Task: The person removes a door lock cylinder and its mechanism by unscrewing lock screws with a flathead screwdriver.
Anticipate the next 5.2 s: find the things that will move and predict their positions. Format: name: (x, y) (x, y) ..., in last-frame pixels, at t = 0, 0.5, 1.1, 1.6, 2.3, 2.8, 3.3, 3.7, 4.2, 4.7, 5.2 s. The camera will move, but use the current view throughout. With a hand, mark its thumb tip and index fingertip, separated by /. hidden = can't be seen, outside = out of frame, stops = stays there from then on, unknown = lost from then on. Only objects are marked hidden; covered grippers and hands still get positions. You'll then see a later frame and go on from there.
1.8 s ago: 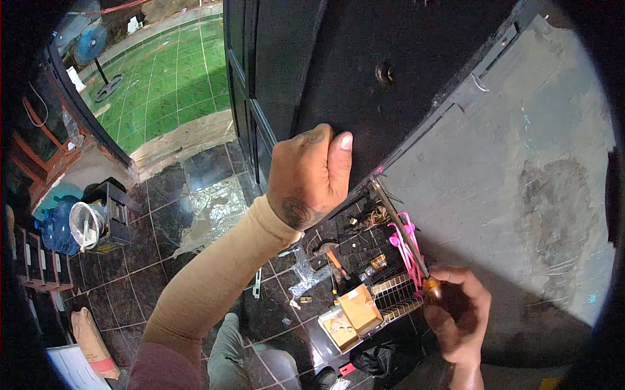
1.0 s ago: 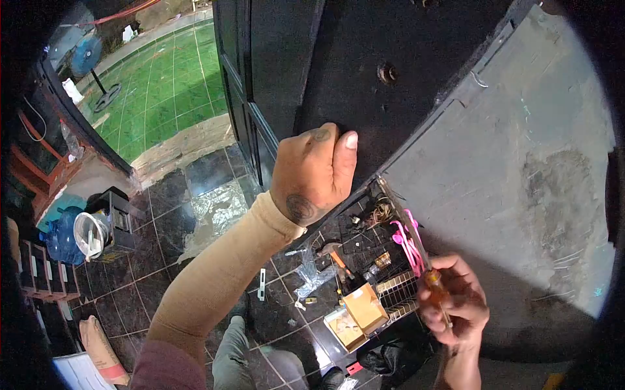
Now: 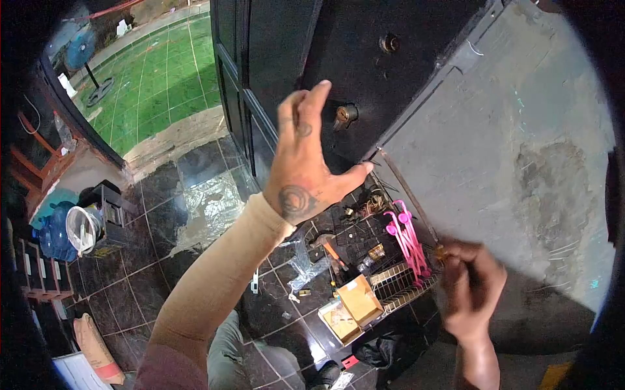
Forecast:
orange-handled flathead screwdriver: (428, 232) (423, 233) (431, 233) (415, 226) (415, 234) (424, 230) (412, 234) (430, 236) (433, 233) (429, 238) (418, 237)
brass lock cylinder: (345, 115) (345, 115) (345, 115) (345, 115) (331, 117) (327, 113) stops
left hand: (358, 164)/(323, 85) (354, 161)/(321, 85) (354, 163)/(319, 88) (344, 165)/(306, 94) (349, 141)/(327, 111) (336, 145)/(325, 150) (372, 168)/(395, 169) (378, 161)/(398, 164) (377, 165)/(392, 162) (367, 152)/(390, 155) (367, 153)/(398, 145)
right hand: (451, 264)/(445, 250) (445, 272)/(445, 256) (472, 261)/(455, 238) (434, 273)/(431, 243) (434, 262)/(413, 246) (447, 267)/(465, 234) (446, 268)/(414, 253) (435, 267)/(449, 227) (433, 272)/(448, 247) (431, 275)/(445, 256) (433, 272)/(418, 264)

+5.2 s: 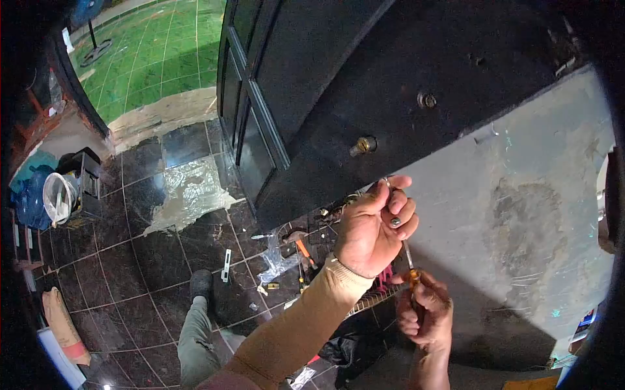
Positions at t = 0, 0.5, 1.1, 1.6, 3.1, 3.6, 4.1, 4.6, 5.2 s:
orange-handled flathead screwdriver: (408, 257) (415, 257) (410, 261) (396, 275) (300, 325) (295, 331) (291, 307) (345, 325) (382, 167)
black paneled door: (322, 78) (322, 78) (322, 78) (322, 78) (322, 78) (322, 78) (322, 78) (304, 24) (326, 48)
brass lock cylinder: (364, 145) (364, 145) (364, 145) (364, 145) (364, 145) (364, 145) (364, 145) (352, 149) (339, 152)
left hand: (379, 182)/(406, 180) (374, 178)/(399, 183) (375, 181)/(395, 185) (348, 188)/(377, 191) (267, 224)/(294, 214) (265, 225)/(284, 226) (211, 187)/(208, 209) (281, 145)/(270, 143) (314, 157)/(330, 134)
right hand: (415, 287)/(402, 278) (432, 290)/(423, 260) (408, 292)/(422, 272) (431, 304)/(398, 288) (300, 350)/(306, 314) (313, 357)/(300, 315) (320, 351)/(300, 310) (349, 344)/(347, 321) (362, 190)/(371, 173)

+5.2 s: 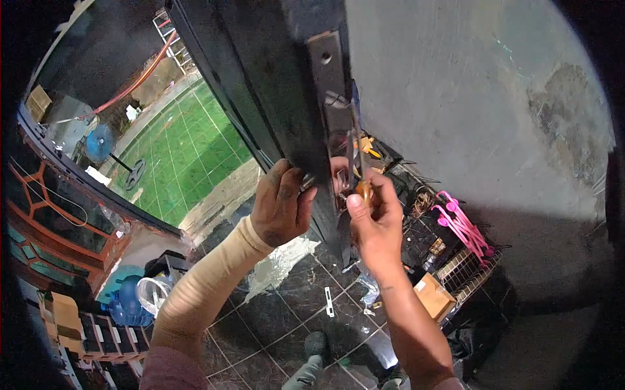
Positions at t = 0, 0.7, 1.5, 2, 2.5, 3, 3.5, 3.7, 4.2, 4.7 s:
orange-handled flathead screwdriver: (361, 168) (382, 260) (376, 246) (393, 248) (479, 82) (437, 37) (424, 32) (434, 34) (417, 37) (372, 27)
black paneled door: (283, 97) (302, 96) (289, 95) (279, 85) (257, 57) (258, 61) (255, 72) (259, 79) (263, 76) (255, 59)
brass lock cylinder: (307, 181) (321, 170) (321, 171) (319, 172) (317, 175) (316, 175) (314, 178) (316, 179) (317, 177) hidden
metal mortise lock: (336, 122) (336, 122) (336, 122) (336, 122) (336, 122) (366, 135) (366, 140) (367, 137) (369, 137) (363, 129)
left hand: (306, 190)/(303, 169) (324, 180)/(321, 162) (319, 182)/(316, 168) (316, 182)/(314, 165) (313, 190)/(305, 176) (314, 190)/(304, 178) (314, 191)/(301, 181) (316, 189)/(302, 179) (317, 189)/(305, 179) (356, 164)/(264, 91)
right hand: (350, 197)/(359, 176) (383, 285)/(388, 266) (379, 272)/(380, 254) (401, 277)/(403, 258) (431, 146)/(446, 134) (356, 94)/(385, 75) (357, 89)/(382, 74) (361, 89)/(388, 76) (359, 86)/(387, 76) (326, 45)/(355, 54)

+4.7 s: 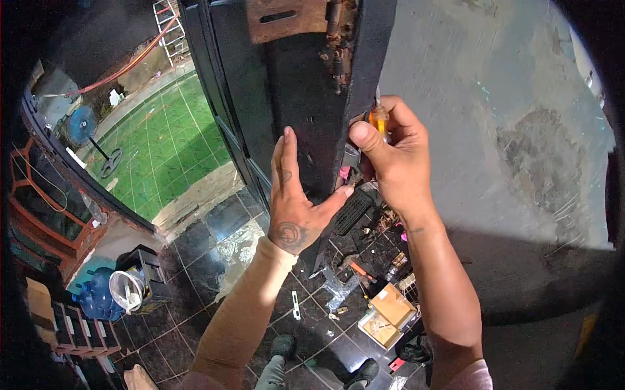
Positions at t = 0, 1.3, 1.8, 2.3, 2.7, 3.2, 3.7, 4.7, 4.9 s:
orange-handled flathead screwdriver: (378, 110) (361, 213) (338, 210) (359, 220) (353, 212) (354, 205) (351, 201) (322, 324) (329, 331)
black paneled door: (278, 97) (293, 132) (278, 101) (285, 94) (302, 92) (300, 89) (297, 88) (305, 126) (297, 123)
metal mortise lock: (350, 162) (339, 152) (341, 157) (356, 154) (363, 150) (356, 151) (356, 152) (355, 161) (355, 161)
left hand: (344, 190)/(286, 129) (337, 175)/(311, 152) (338, 181)/(279, 126) (348, 177)/(290, 125) (355, 168)/(323, 129) (356, 175)/(308, 125) (352, 175)/(315, 131) (328, 193)/(302, 164) (319, 190)/(314, 179)
right hand: (347, 120)/(362, 124) (339, 227)/(346, 213) (309, 242)/(338, 218) (316, 237)/(351, 220) (329, 233)/(364, 217) (325, 228)/(359, 213) (320, 222)/(355, 206) (315, 341)/(322, 331) (326, 347)/(330, 338)

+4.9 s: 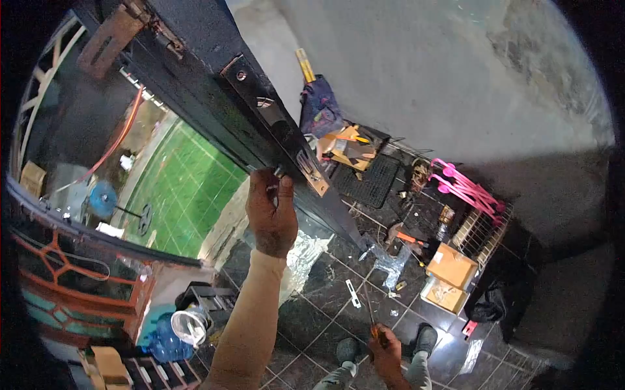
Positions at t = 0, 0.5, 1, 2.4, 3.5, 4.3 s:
orange-handled flathead screwdriver: (372, 322) (442, 281) (406, 234) (385, 224) (390, 201) (405, 186)
black paneled door: (229, 122) (254, 134) (256, 141) (237, 146) (236, 124) (234, 123)
brass lock cylinder: (277, 174) (279, 174) (279, 177) (278, 178) (287, 166) (292, 152)
left hand: (284, 179)/(277, 169) (285, 177)/(277, 172) (285, 180)/(277, 174) (283, 182)/(273, 173) (297, 178)/(280, 161) (304, 165)/(289, 150)
right hand: (371, 340)/(374, 329) (443, 295)/(441, 285) (422, 251)/(420, 228) (408, 250)/(404, 228) (413, 233)/(404, 204) (429, 199)/(416, 185)

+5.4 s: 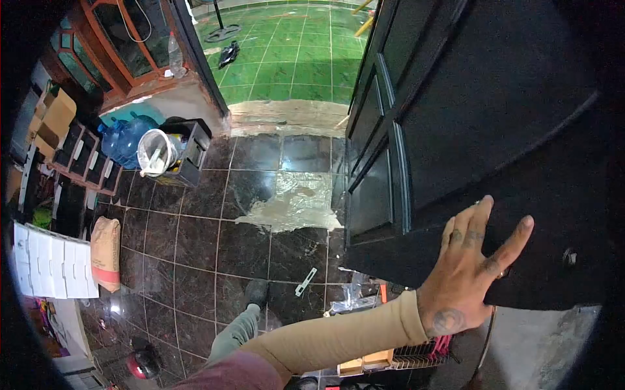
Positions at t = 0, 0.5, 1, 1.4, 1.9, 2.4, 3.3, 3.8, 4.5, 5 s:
orange-handled flathead screwdriver: (484, 353) (480, 367) (469, 373) (471, 370) (469, 375) (459, 380) (474, 367) (375, 388) (312, 374) (319, 335)
black paneled door: (459, 136) (480, 157) (475, 151) (467, 141) (467, 146) (465, 141) (462, 144) (411, 214) stops
left hand: (489, 298)/(530, 213) (507, 295)/(531, 219) (491, 295)/(533, 219) (478, 303)/(529, 222) (497, 304)/(526, 221) (484, 302)/(530, 220) (494, 306)/(524, 223) (392, 363)/(392, 341) (320, 339)/(318, 345) (325, 322)/(325, 324)
right hand: outside/(473, 378) outside/(482, 375) outside/(459, 381) outside/(476, 372) outside/(461, 387) outside outside/(466, 385) outside (312, 389)/(315, 382) (326, 336)/(324, 332)

